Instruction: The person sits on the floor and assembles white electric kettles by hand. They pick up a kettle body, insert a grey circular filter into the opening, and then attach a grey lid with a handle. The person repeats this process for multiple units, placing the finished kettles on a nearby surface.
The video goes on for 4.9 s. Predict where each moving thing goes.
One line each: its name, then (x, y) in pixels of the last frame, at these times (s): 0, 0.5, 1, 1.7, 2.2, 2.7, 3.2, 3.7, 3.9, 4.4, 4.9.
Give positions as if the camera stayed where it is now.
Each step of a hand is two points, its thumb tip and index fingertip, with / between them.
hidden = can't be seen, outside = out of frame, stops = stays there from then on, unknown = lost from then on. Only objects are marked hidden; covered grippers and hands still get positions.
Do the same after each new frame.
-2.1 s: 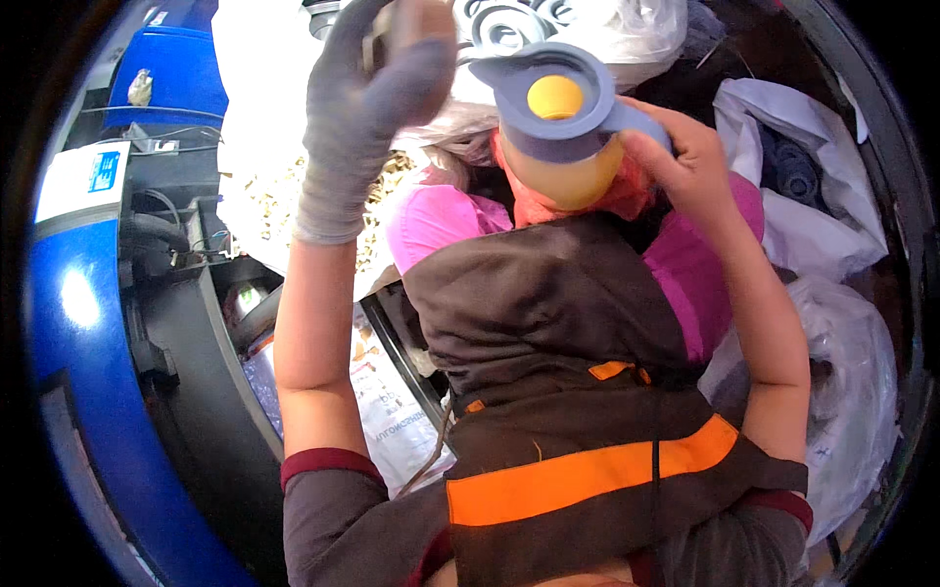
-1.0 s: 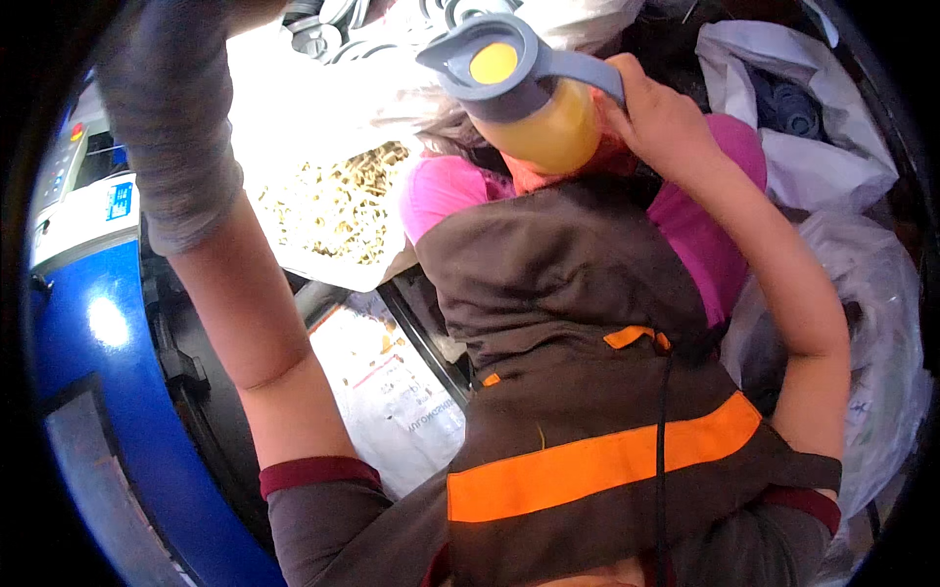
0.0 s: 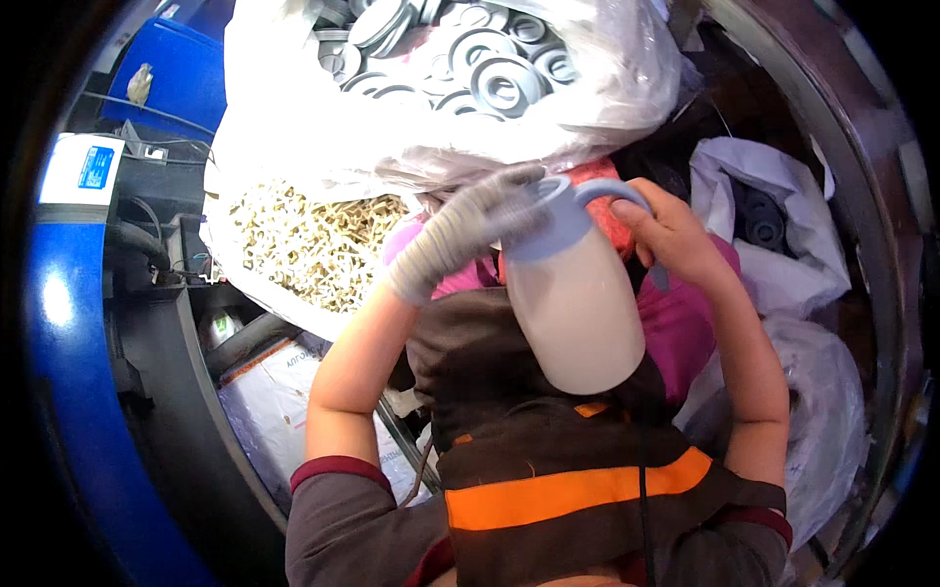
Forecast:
cream kettle with grey handled top: (570, 286) (415, 252) (382, 226) (407, 250) (431, 279) (445, 273) (512, 294) (566, 339) (766, 209) hidden hidden
grey round disc: (505, 85) (503, 89) (484, 155) (489, 205) (535, 255) (554, 258) (640, 298) (670, 401) hidden hidden hidden
cream kettle body: hidden hidden hidden hidden hidden hidden hidden (288, 393) (288, 393) (288, 393) (314, 384)
left hand: (534, 217)/(533, 197) (297, 254)/(328, 235) (282, 281)/(309, 260) (309, 290)/(337, 266) (320, 289)/(353, 264) (308, 295)/(341, 266) (337, 279)/(385, 244) (424, 236)/(466, 221) (371, 179)/(409, 150) (321, 338)/(322, 332) (325, 366)/(302, 373)
right hand: (618, 204)/(611, 214) (525, 95)/(540, 79) (496, 201)/(499, 172) (503, 225)/(494, 166) (553, 292)/(535, 207) (573, 252)/(569, 207) (671, 168)/(597, 162) (616, 260)/(594, 237) unknown

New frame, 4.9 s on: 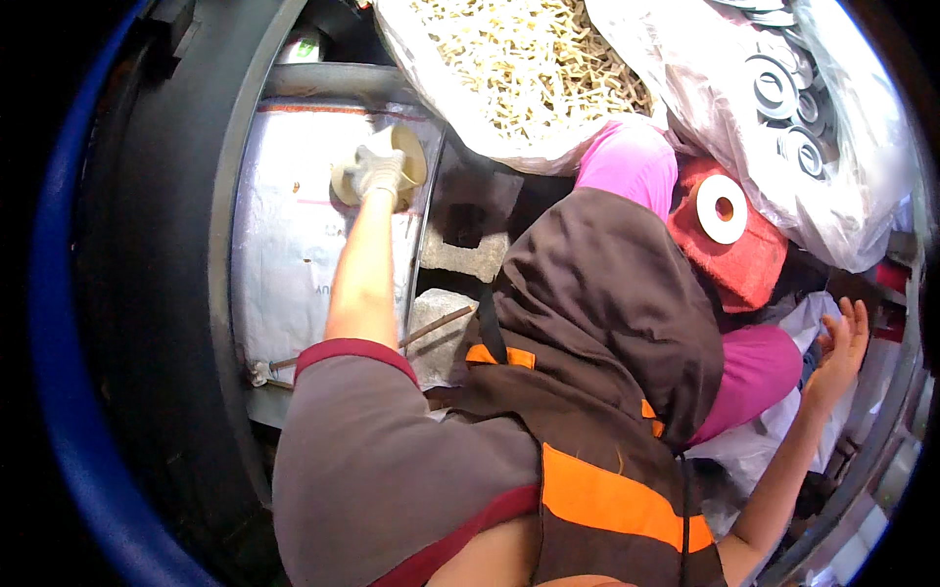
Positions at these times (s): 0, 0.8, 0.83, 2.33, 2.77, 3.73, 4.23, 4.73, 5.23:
cream kettle body: (382, 166) (781, 238) (777, 242) (730, 411) (727, 418) (754, 432) (788, 431) (788, 431) (765, 405)
left hand: (395, 158)/(362, 147) (660, 119)/(647, 67) (672, 124)/(663, 78) (771, 221)/(712, 265) (722, 299)/(713, 304) (720, 378)/(715, 357) (743, 280)/(742, 282) (754, 330)/(751, 334) (747, 297)/(755, 303)
right hand: (847, 321)/(856, 303) (740, 264)/(738, 230) (730, 273)/(728, 240) (715, 349)/(687, 323) (721, 371)/(697, 337) (745, 365)/(725, 385) (673, 457)/(668, 458) (666, 471)/(673, 470) (728, 529)/(752, 510)

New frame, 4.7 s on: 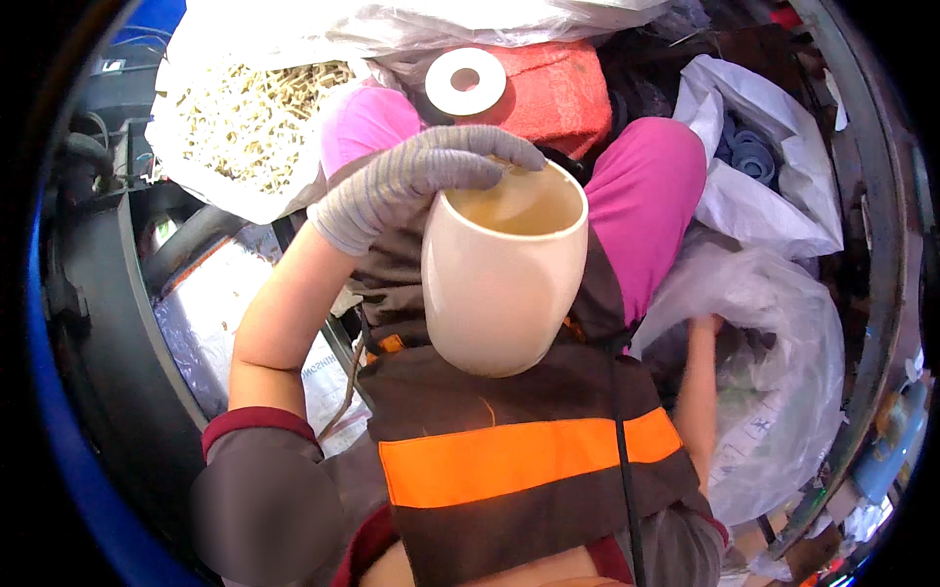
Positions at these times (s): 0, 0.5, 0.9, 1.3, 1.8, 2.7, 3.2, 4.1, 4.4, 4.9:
white ring: (466, 81) (466, 81) (466, 81) (466, 81) (466, 81) (466, 81) (466, 81) (466, 81) (474, 79) outside
cream kettle body: (502, 271) (501, 268) (522, 265) (534, 263) (529, 277) (534, 305) (538, 312) (534, 311) (616, 213) (487, 94)
grey kettle top with handle: hidden (709, 356) (603, 93) (562, 109) (561, 148) (573, 191) (615, 217) (607, 227) (758, 138) (519, 54)
left hand: (497, 166)/(536, 167) (478, 142)/(523, 132) (489, 134)/(532, 130) (495, 121)/(528, 122) (493, 116)/(551, 130) (556, 205)/(577, 177) (512, 154)/(534, 127) (565, 142)/(585, 140) (502, 110)/(478, 53) outside
right hand: (683, 342)/(692, 336) (754, 385)/(774, 342) (744, 176)/(688, 178) (704, 151)/(662, 183) (693, 172)/(660, 206) (690, 205)/(648, 223) (684, 207)/(655, 260) (681, 231)/(672, 273) (826, 178)/(798, 223) (561, 50)/(550, 32)

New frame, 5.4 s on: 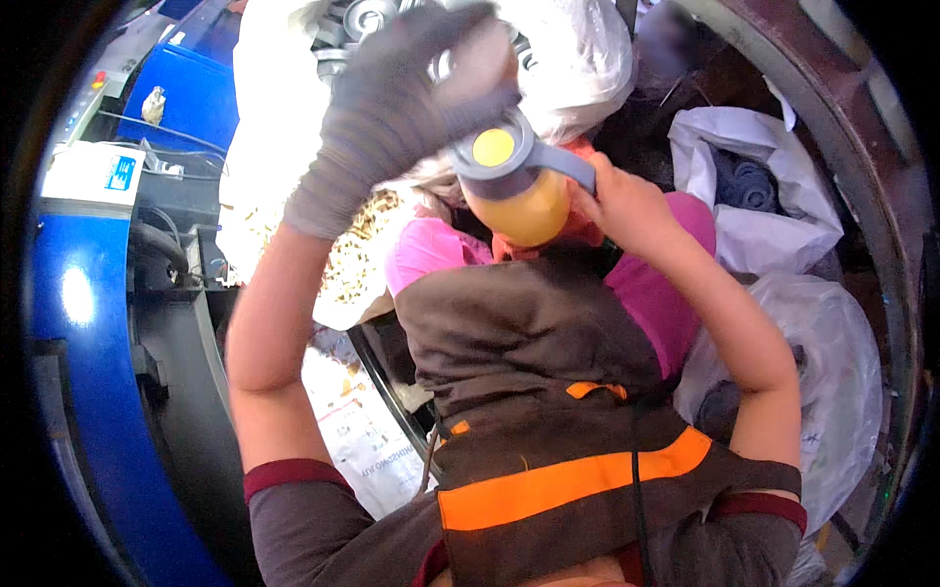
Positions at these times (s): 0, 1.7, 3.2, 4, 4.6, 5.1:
white ring: (477, 62) (501, 198) stops
cream kettle body: (521, 203) (519, 160) (532, 175) (522, 116) (537, 187) (525, 214)
grey kettle top with handle: (496, 153) (458, 115) (466, 131) (428, 145) (446, 212) (417, 229)
grey round disc: hidden hidden (427, 38) (565, 16) (587, 160) (621, 196)
plastic bag of grey discs: (441, 51) (391, 75) (431, 75) stops
left hand: (502, 96)/(481, 15) (456, 114)/(458, 75) (470, 110)/(480, 122) (405, 115)/(433, 111) (426, 174)/(458, 171) (398, 198)/(423, 189)
right hand: (577, 189)/(595, 172) outside (453, 63)/(453, 50) (623, 73)/(632, 40) (627, 247)/(616, 199) (639, 237)/(628, 154)

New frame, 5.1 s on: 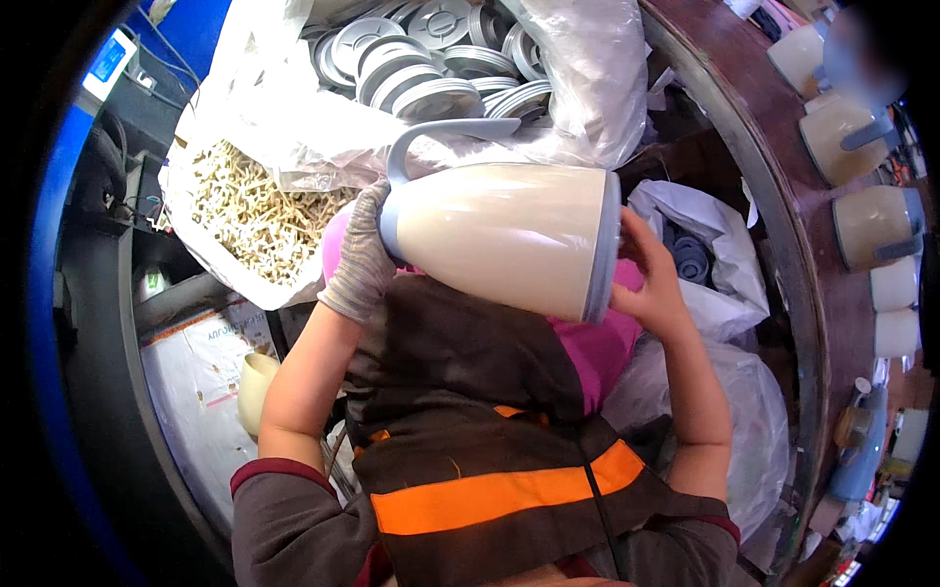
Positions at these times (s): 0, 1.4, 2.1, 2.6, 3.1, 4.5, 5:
cream kettle body: (502, 238) (522, 249) (570, 350) hidden hidden hidden hidden
grey kettle top with handle: (392, 223) (393, 219) (516, 256) hidden hidden hidden hidden
grey round disc: (604, 247) (630, 276) (615, 438) hidden hidden hidden hidden
cream kettle body: (258, 393) (258, 393) (258, 393) (258, 393) (248, 388) (433, 404) (451, 385)
left hand: (379, 185)/(402, 184) (377, 178)/(411, 172) (488, 197)/(503, 174) (234, 298)/(226, 293) (240, 363)/(235, 366) (446, 365)/(436, 335) (248, 256)/(256, 257)
right hand: (601, 284)/(611, 211) (630, 305)/(654, 238) (643, 289)/(634, 275) unknown

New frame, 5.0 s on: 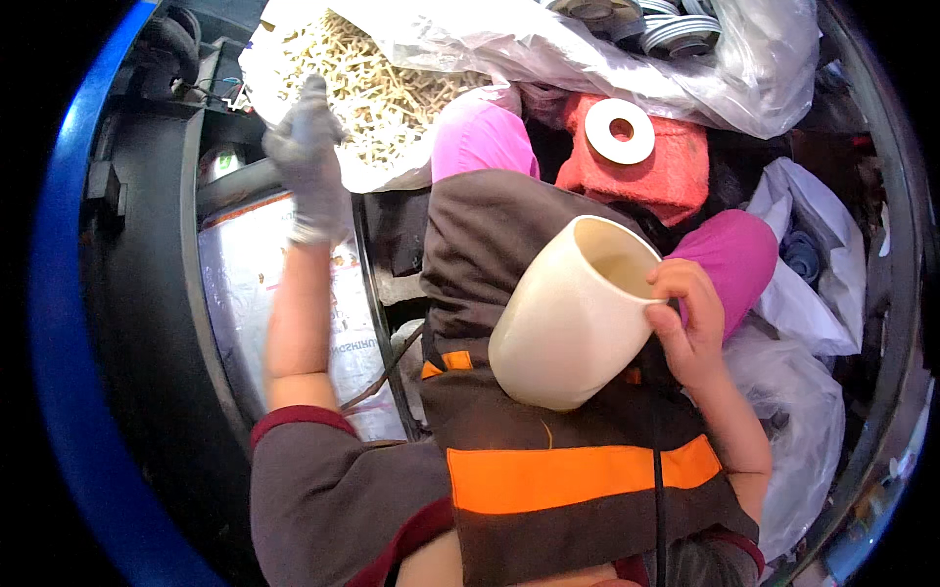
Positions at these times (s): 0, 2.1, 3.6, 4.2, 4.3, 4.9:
white ring: (620, 131) (620, 131) (620, 131) (620, 131) (620, 131) (613, 86)
cream kettle body: (573, 316) (627, 334) (593, 322) (588, 339) (590, 342) (703, 207)
grey kettle top with handle: hidden (754, 357) (649, 215) (648, 243) (655, 247) (806, 181)
left hand: (355, 118)/(363, 123) (675, 245)/(692, 253) (584, 134)/(640, 196) (631, 239)/(649, 229) (638, 247)/(656, 233) (630, 112)/(617, 60)
right hand: (635, 311)/(649, 291) (761, 420)/(767, 380) (721, 238)/(707, 217) (707, 258)/(691, 260) (715, 261)/(701, 286) (834, 242)/(816, 265)

